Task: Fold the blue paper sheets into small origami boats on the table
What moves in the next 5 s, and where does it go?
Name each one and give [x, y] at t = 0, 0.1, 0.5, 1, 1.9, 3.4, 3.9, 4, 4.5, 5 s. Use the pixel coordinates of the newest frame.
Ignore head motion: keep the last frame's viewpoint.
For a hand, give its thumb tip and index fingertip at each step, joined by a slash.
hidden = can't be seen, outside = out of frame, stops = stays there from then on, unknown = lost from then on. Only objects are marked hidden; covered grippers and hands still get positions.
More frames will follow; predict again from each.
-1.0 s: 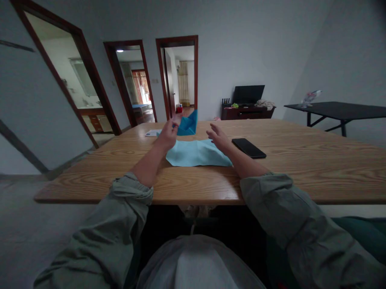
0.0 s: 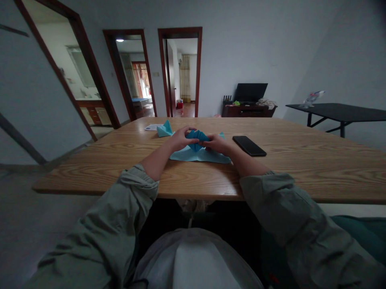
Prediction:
left hand: [199, 143]/[197, 131] [198, 145]/[197, 133] [198, 145]/[197, 141] [194, 132]/[192, 135] [198, 142]/[198, 136] [196, 143]/[194, 138] [195, 141]/[195, 139] stops
right hand: [199, 144]/[200, 146] [200, 143]/[200, 146] [198, 145]/[198, 146] [192, 150]/[191, 130] [197, 144]/[195, 129] [197, 143]/[195, 134] [200, 145]/[198, 146] [200, 146]/[198, 145] [199, 143]/[201, 142] [201, 143]/[199, 139]

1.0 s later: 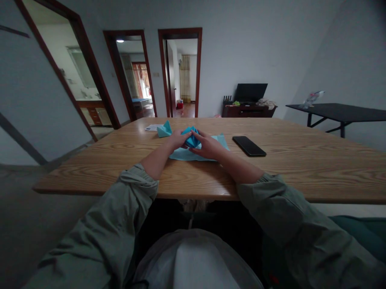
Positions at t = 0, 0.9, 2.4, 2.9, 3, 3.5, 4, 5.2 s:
bright blue origami paper: [191, 136] [195, 136] [193, 137] [195, 142] [195, 143] [196, 144] [197, 138] [198, 129]
left hand: [193, 132]/[192, 136] [198, 143]/[198, 136] [195, 143]/[194, 139] [195, 141]/[194, 140] [194, 143]/[194, 142] [193, 140]/[193, 142] [192, 142]/[194, 142] [193, 131]/[192, 131]
right hand: [191, 151]/[190, 130] [197, 144]/[195, 130] [197, 144]/[195, 135] [200, 145]/[198, 146] [200, 146]/[198, 146] [199, 143]/[200, 143] [200, 143]/[199, 139] [204, 133]/[203, 133]

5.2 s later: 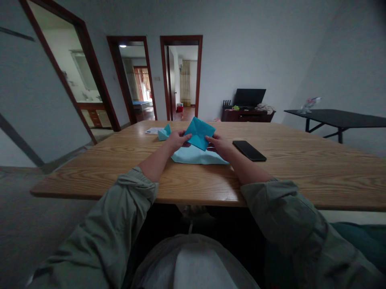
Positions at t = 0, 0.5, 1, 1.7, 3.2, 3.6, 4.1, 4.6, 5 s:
bright blue origami paper: [198, 133] [198, 134] [194, 134] [197, 135] [192, 142] [189, 143] [188, 139] [192, 137] [192, 137]
right hand: [205, 137]/[204, 137] [210, 132]/[206, 140] [193, 149]/[196, 130] [200, 137]/[201, 142] [203, 145]/[201, 139] [198, 148]/[194, 138] [195, 153]/[196, 150] [206, 139]/[210, 126] [207, 139]/[208, 137]

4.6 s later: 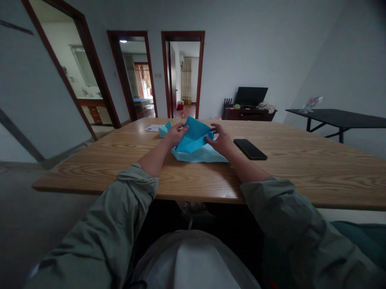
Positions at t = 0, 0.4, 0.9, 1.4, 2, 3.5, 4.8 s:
bright blue origami paper: [194, 135] [193, 134] [194, 133] [194, 133] [194, 132] [194, 132] [200, 125]
left hand: [189, 127]/[190, 128] [189, 127]/[189, 129] [186, 123]/[186, 125] [188, 126]/[189, 128] [185, 123]/[185, 126] [183, 123]/[184, 125] [187, 139]/[186, 135]
right hand: [207, 137]/[211, 124] [208, 137]/[210, 135] [210, 138]/[210, 137] [210, 133]/[215, 139] [211, 139]/[213, 126] [213, 133]/[214, 136] [220, 127]/[220, 134]

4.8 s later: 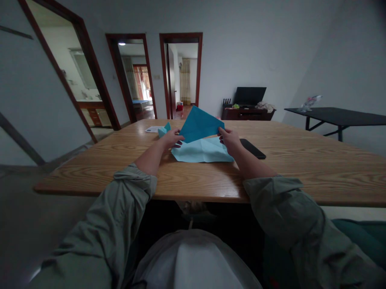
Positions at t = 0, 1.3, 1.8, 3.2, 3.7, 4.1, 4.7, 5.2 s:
bright blue origami paper: [199, 125] [198, 123] [200, 120] [196, 135] [197, 135] [198, 131] [195, 131] [200, 119]
left hand: [186, 139]/[185, 135] [182, 128]/[177, 131] [182, 128]/[179, 126] [182, 127]/[184, 129] [184, 132]/[185, 130] [184, 132]/[183, 128] [183, 130]/[182, 130] [201, 133]/[201, 125]
right hand: [218, 127]/[218, 133] [216, 129]/[217, 136] [218, 129]/[219, 130] [212, 145]/[212, 141] [213, 132]/[207, 135] [214, 134]/[212, 134] [208, 140]/[210, 123] [204, 134]/[201, 132]

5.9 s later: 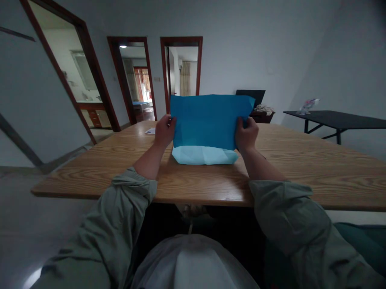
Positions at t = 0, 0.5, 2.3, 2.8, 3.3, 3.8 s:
bright blue origami paper: [207, 120] [198, 152] stops
left hand: [177, 118]/[177, 120] [176, 151]/[172, 149] [189, 148]/[180, 142] [183, 148]/[178, 142] [181, 144]/[178, 135] [185, 151]/[183, 145]
right hand: [241, 118]/[238, 121] [221, 147]/[224, 146] [201, 147]/[208, 143] [209, 145]/[217, 142] [212, 145]/[218, 143] [200, 149]/[202, 144]

